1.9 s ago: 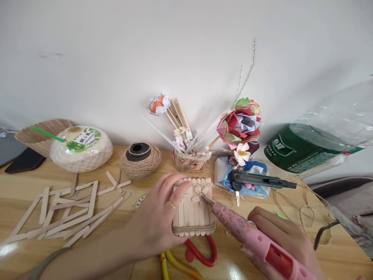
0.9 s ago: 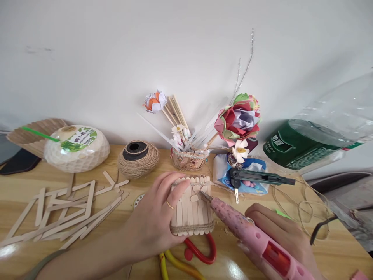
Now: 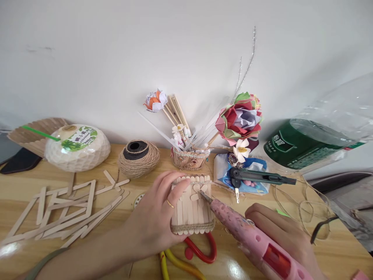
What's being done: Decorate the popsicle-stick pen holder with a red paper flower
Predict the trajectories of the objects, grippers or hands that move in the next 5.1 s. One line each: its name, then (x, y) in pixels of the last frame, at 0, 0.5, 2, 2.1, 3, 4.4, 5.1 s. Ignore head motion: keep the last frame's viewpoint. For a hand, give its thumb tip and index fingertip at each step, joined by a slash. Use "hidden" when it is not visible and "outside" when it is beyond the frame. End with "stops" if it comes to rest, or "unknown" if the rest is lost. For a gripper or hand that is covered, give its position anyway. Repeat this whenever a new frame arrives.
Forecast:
pink hot glue gun: (255, 240) (256, 238) (256, 245) (256, 245) (256, 246) (256, 245) (259, 249)
right hand: (243, 232)/(247, 237) (246, 234)/(251, 238) (254, 230)/(263, 251) unknown

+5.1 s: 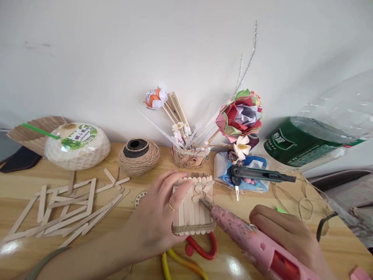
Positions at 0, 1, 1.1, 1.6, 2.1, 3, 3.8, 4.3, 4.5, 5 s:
popsicle-stick pen holder: (194, 205) (193, 205) (194, 206) (194, 206) (193, 206) (193, 205) (192, 205) (191, 201) (190, 196) (187, 188)
pink hot glue gun: (259, 245) (262, 243) (263, 241) (259, 240) (257, 239) (262, 241) (259, 241) (258, 239) (275, 241) (273, 240)
left hand: (187, 219)/(194, 182) (188, 219)/(193, 182) (188, 218)/(193, 182) (187, 218)/(194, 182) (187, 218)/(194, 183) (187, 219)/(193, 183) (187, 220)/(192, 181) (186, 216)/(191, 178) (187, 214)/(188, 172) (183, 215)/(183, 168)
right hand: (254, 230)/(263, 250) (258, 229)/(263, 247) (257, 228)/(264, 246) (253, 227)/(254, 242) (252, 225)/(255, 242) (256, 230)/(246, 231) (257, 226)/(251, 234) (256, 224)/(251, 236) (259, 232)/(249, 225) (261, 232)/(248, 213)

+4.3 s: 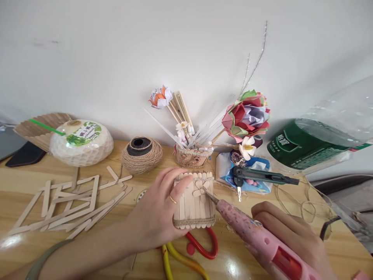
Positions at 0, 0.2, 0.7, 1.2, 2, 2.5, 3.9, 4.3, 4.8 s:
popsicle-stick pen holder: (194, 201) (194, 196) (190, 187) (188, 185) (189, 191) (192, 205) (177, 180) (177, 180) (189, 207)
pink hot glue gun: (263, 240) (282, 244) (278, 244) (260, 262) (257, 275) stops
small red paper circle: (191, 248) (191, 248) (191, 248) (191, 248) (207, 233) (223, 219) (187, 260) stops
left hand: (188, 215)/(195, 177) (190, 213)/(192, 172) (186, 214)/(187, 167) (186, 211)/(186, 165) (186, 217)/(190, 169) (187, 222)/(196, 182) (174, 196)/(173, 153) (173, 200)/(174, 156) (183, 239)/(188, 176)
right hand: (260, 226)/(254, 237) (262, 234)/(252, 226) (264, 234)/(251, 215) (268, 262)/(252, 236) (197, 251)/(195, 266) (226, 215)/(224, 219) unknown

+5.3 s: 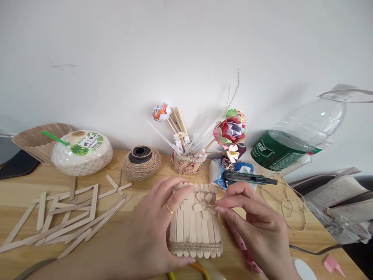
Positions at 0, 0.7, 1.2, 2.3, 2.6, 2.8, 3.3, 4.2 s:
popsicle-stick pen holder: (195, 220) (195, 220) (195, 220) (195, 220) (195, 219) (195, 219) (190, 207) (180, 190)
thin wooden sliver: (211, 205) (212, 204) (216, 205) (210, 201) (210, 203) (210, 205) (205, 207) (273, 193)
left hand: (190, 252)/(195, 188) (190, 248)/(196, 189) (190, 249)/(196, 190) (190, 245)/(196, 189) (191, 244)/(196, 189) (190, 243)/(196, 188) (183, 223)/(191, 181) (177, 207)/(180, 171)
right hand: (220, 204)/(216, 206) (222, 202)/(219, 206) (226, 205)/(221, 206) (216, 200)/(217, 203) (215, 200)/(214, 206) (216, 202)/(216, 211) (210, 204)/(212, 212) (282, 192)/(280, 197)

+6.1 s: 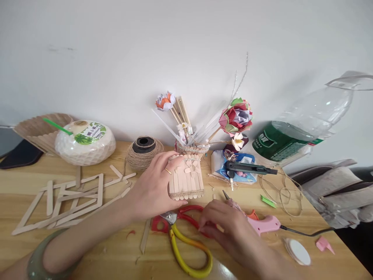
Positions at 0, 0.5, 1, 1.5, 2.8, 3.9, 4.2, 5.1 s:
popsicle-stick pen holder: (186, 178) (195, 193) (195, 196) (196, 196) (200, 204) (200, 195) (204, 202) (185, 231)
small red paper circle: (201, 230) (208, 190) (207, 190) (209, 188) (214, 192) (209, 183) (211, 188) (191, 216)
left hand: (183, 198)/(186, 158) (192, 212)/(196, 170) (192, 215)/(199, 172) (193, 215)/(200, 172) (197, 221)/(206, 179) (195, 215)/(198, 170) (194, 224)/(199, 172) (199, 227)/(176, 217)
right hand: (204, 221)/(203, 232) (212, 189)/(211, 194) (215, 189)/(211, 195) (218, 187)/(213, 192) (225, 209)/(216, 189) (232, 231)/(243, 173) (203, 236)/(227, 165) (197, 264)/(199, 189)

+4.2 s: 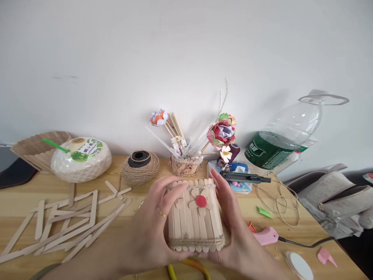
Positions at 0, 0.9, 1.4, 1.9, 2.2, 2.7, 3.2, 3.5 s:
popsicle-stick pen holder: (195, 215) (178, 247) stops
small red paper circle: (200, 201) (183, 232) (183, 230) (182, 229) (182, 229) hidden hidden hidden
left hand: (188, 240)/(189, 185) (190, 242)/(168, 233) (189, 237)/(166, 232) (190, 236)/(168, 237) (190, 237)/(167, 233) (191, 235)/(168, 235) (191, 237)/(169, 236) (193, 238)/(173, 237)
right hand: (195, 253)/(217, 177) outside/(191, 202) outside/(187, 203) (193, 278)/(188, 204) (193, 278)/(186, 203) stops

